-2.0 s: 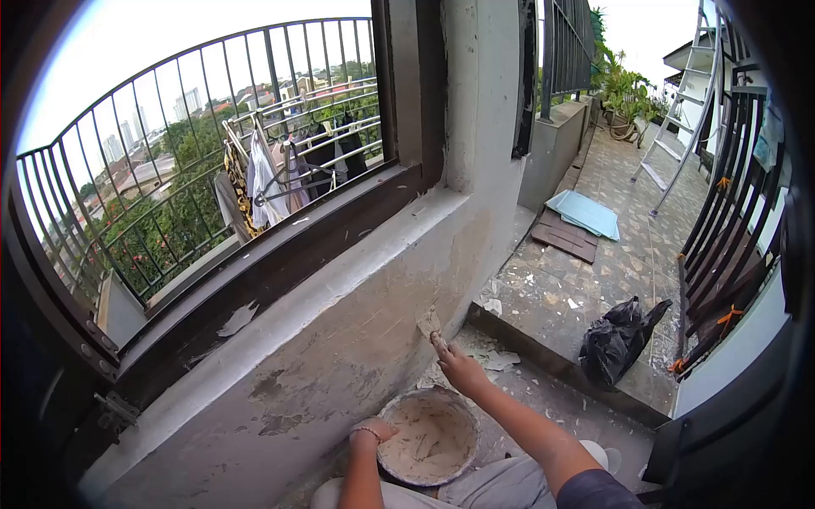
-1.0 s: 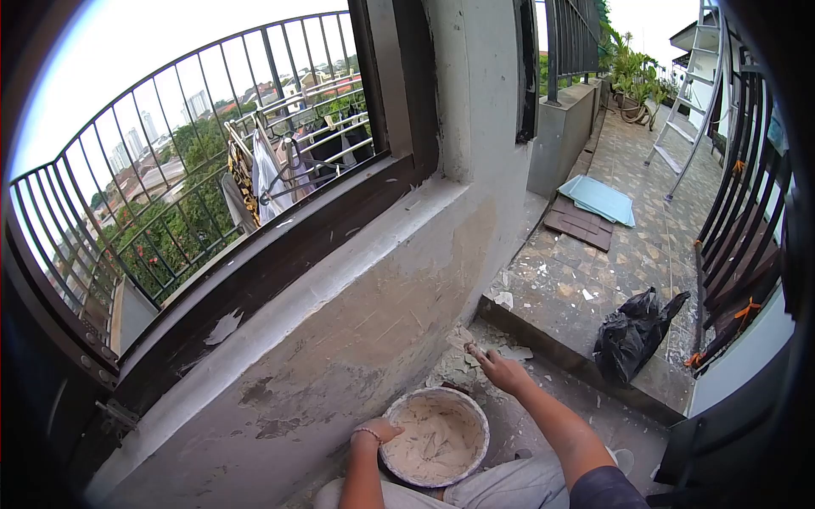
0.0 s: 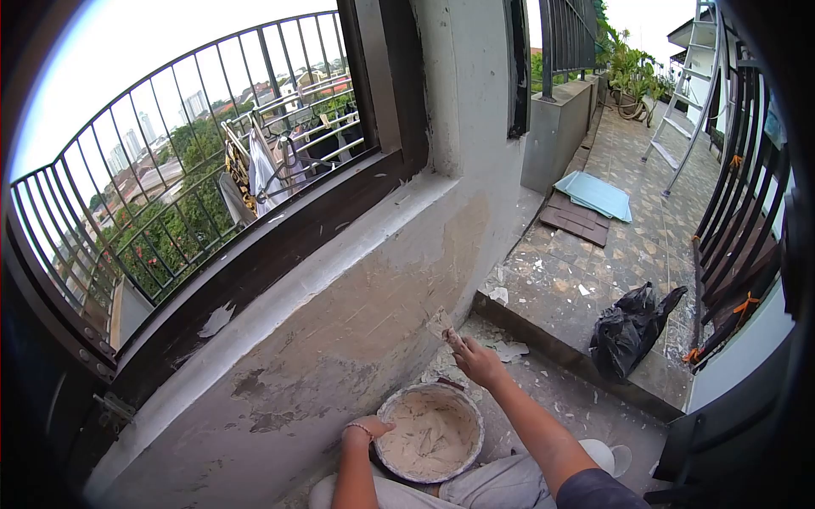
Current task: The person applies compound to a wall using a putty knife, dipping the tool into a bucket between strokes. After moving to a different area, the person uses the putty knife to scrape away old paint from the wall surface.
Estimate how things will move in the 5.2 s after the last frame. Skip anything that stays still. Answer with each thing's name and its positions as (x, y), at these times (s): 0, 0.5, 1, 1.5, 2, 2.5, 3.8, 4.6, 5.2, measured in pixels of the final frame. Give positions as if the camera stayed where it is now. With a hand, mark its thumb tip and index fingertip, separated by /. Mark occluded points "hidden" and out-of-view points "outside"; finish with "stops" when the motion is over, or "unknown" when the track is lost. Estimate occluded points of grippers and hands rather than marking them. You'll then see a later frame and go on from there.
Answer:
putty knife: (448, 332) (454, 359) (436, 322) (452, 303) (471, 332) (446, 327) (467, 327) (437, 341) (471, 289)
bucket of wall compound: (428, 433) (429, 433) (427, 433) (427, 432) (427, 432) (426, 433) (410, 440) stops
left hand: (397, 426)/(380, 429) (397, 427)/(379, 431) (398, 428)/(378, 429) (397, 429)/(377, 429) (398, 429)/(375, 428) (397, 429)/(376, 430) (370, 443)/(352, 449) stops
right hand: (456, 360)/(453, 337) (469, 374)/(463, 358) (441, 355)/(439, 330) (451, 340)/(455, 312) (470, 364)/(472, 342) (437, 364)/(444, 337) (460, 351)/(475, 329) (431, 378)/(436, 358) (458, 326)/(470, 294)

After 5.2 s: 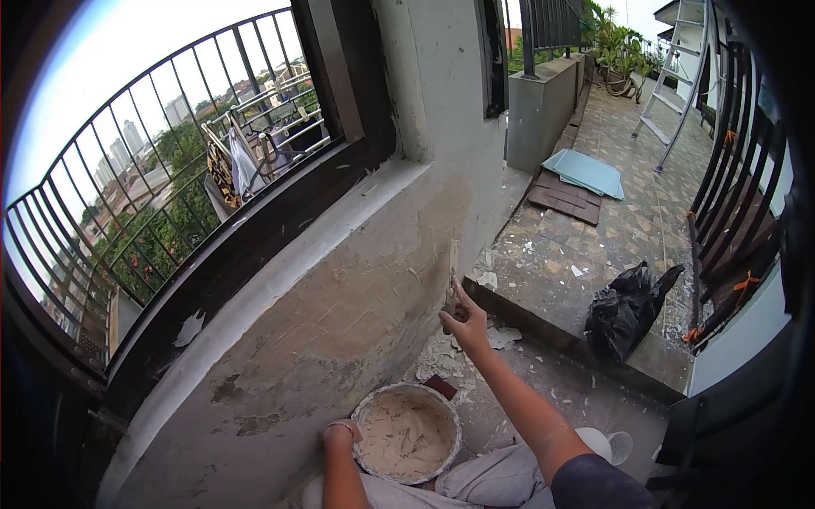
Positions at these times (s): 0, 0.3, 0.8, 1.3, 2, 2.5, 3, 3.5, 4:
putty knife: (455, 277) (424, 331) (471, 326) (439, 280) (439, 282) (454, 334) (422, 293) (452, 343) (416, 301)
right hand: (443, 317)/(454, 283) (426, 367)/(426, 345) (462, 346)/(468, 323) (434, 312)/(445, 290) (434, 312)/(449, 304) (455, 354)/(468, 348) (421, 322)/(436, 314) (454, 361)/(465, 352) (414, 333)/(426, 319)

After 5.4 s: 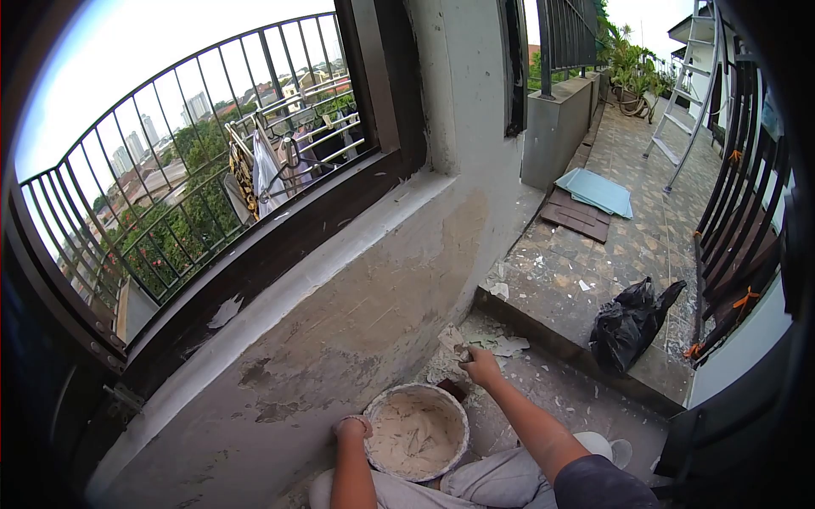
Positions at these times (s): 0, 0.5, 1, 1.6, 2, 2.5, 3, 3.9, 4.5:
putty knife: (458, 347) (440, 324) (505, 334) (462, 433) (447, 430) (463, 434) (484, 389) (433, 363) (433, 370)
bucket of wall compound: (414, 433) (414, 432) (433, 425) (448, 434) (454, 432) (461, 416) (456, 405) (412, 431) (413, 430)
left hand: (368, 434)/(358, 430) (367, 434)/(358, 432) (397, 420)/(384, 423) (426, 407)/(414, 396) (441, 406)/(428, 394) (430, 397)/(417, 393) (418, 405)/(404, 392) (366, 429)/(358, 424) (362, 427)/(359, 421)
right hand: (459, 364)/(468, 357) (442, 346)/(451, 338) (510, 361)/(523, 349) (469, 440)/(478, 427) (451, 441)/(457, 433) (468, 432)/(472, 432) (494, 395)/(493, 399) (416, 375)/(436, 358) (419, 373)/(440, 361)

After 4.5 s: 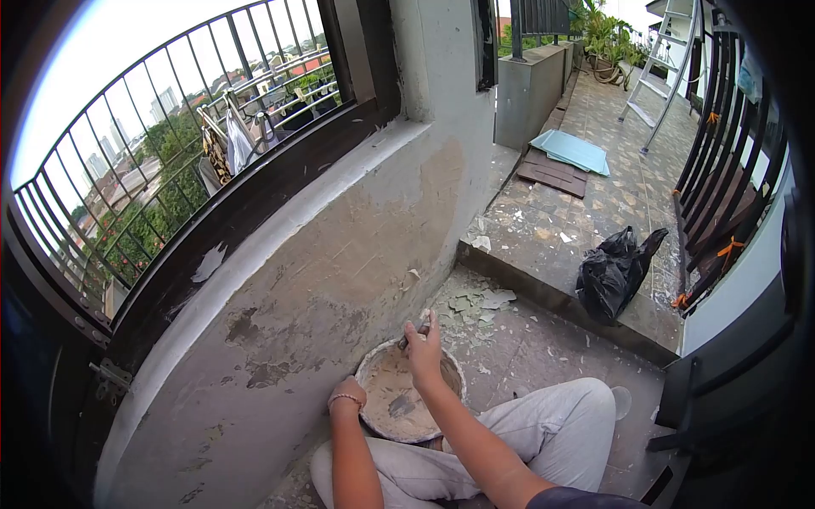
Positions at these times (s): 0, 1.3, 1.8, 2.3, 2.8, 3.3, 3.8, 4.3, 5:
putty knife: (423, 321) (407, 344) (382, 329) (401, 303) (422, 314) (392, 339) (383, 322) (393, 294) (382, 299)
left hand: (357, 390)/(353, 385) (368, 382)/(368, 378) (368, 380)/(368, 374) (361, 379)/(363, 370) (365, 383)/(367, 376) (369, 380)/(369, 378) (367, 377)/(365, 374) (361, 379)/(364, 366) (365, 375)/(367, 361)
right hand: (409, 324)/(429, 312) (393, 354)/(411, 333) (365, 364)/(375, 344) (383, 321)/(392, 302) (413, 318)/(419, 308) (385, 352)/(399, 330) (362, 352)/(380, 326) (370, 306)/(396, 293) (362, 316)/(387, 293)

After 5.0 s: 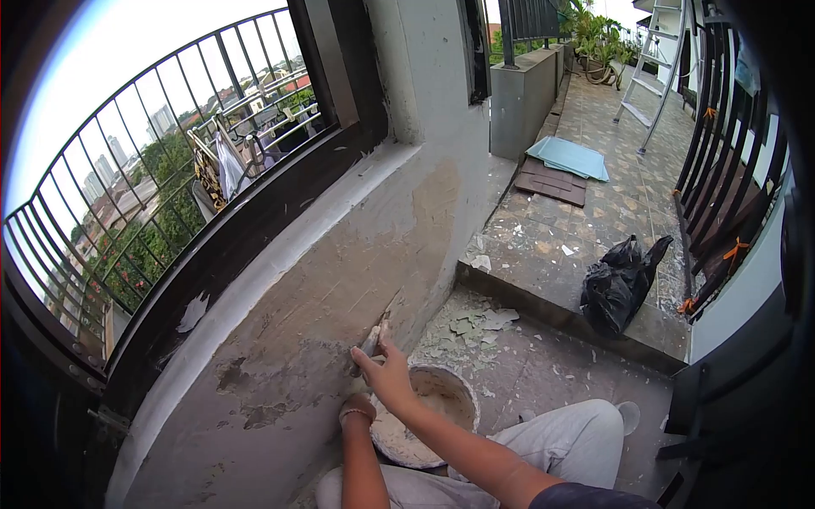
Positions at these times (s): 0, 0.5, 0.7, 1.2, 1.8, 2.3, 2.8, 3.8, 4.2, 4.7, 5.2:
putty knife: (378, 332) (413, 314) (381, 328) (436, 395) (409, 319) (388, 375) (381, 344) (373, 349) (412, 357) (391, 338) (402, 297)
left hand: (366, 404)/(368, 389) (365, 411)/(368, 399) (367, 404)/(368, 396) (368, 411)/(371, 402) (370, 413)/(370, 398) (373, 408)/(377, 406) (370, 406)/(370, 394) (372, 405)/(373, 396) stops
right hand: (358, 351)/(383, 326) (393, 326)/(414, 306) (365, 348)/(390, 317) (435, 407)/(435, 382) (395, 326)/(409, 310) (376, 402)/(394, 372) (362, 357)/(385, 334) (355, 375)/(379, 342) (395, 383)/(417, 345) (379, 381)/(394, 344) (385, 326)/(406, 295)

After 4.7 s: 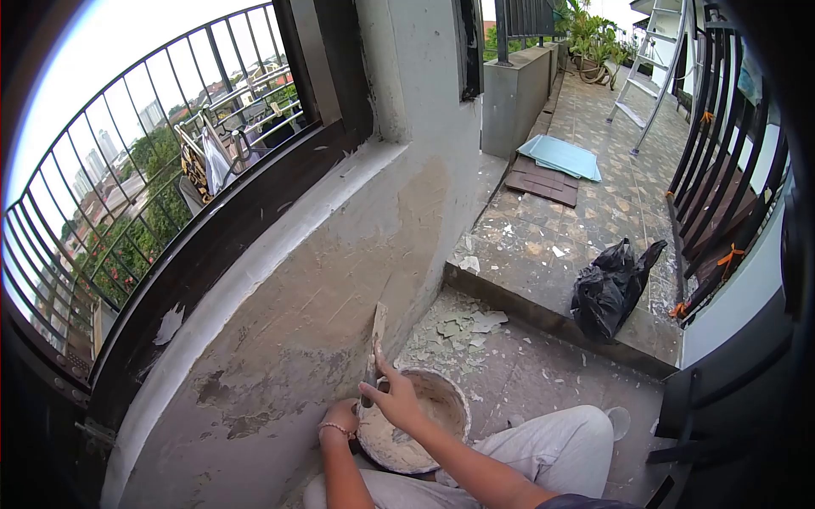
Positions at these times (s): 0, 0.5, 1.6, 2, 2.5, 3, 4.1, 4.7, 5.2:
putty knife: (376, 344) (387, 302) (368, 351) (382, 362) (362, 398) (392, 362) (375, 408) (468, 453) (432, 469)
bucket of wall compound: (413, 421) (410, 421) (413, 419) (414, 420) (414, 419) (454, 404) stops
left hand: (357, 417)/(361, 410) (351, 417)/(357, 405) (353, 416)/(357, 409) (354, 413)/(358, 406) (375, 412)/(354, 402) (390, 404)/(394, 388) (358, 427)/(358, 424) (414, 464)/(428, 445) (360, 432)/(350, 435)
right hand: (364, 389)/(379, 350) (369, 332)/(391, 299) (356, 396)/(373, 356) (369, 390)/(390, 349) (374, 436)/(370, 393) (383, 389)/(387, 380) (374, 433)/(362, 428) (474, 505)/(452, 492) (405, 507)/(401, 500)

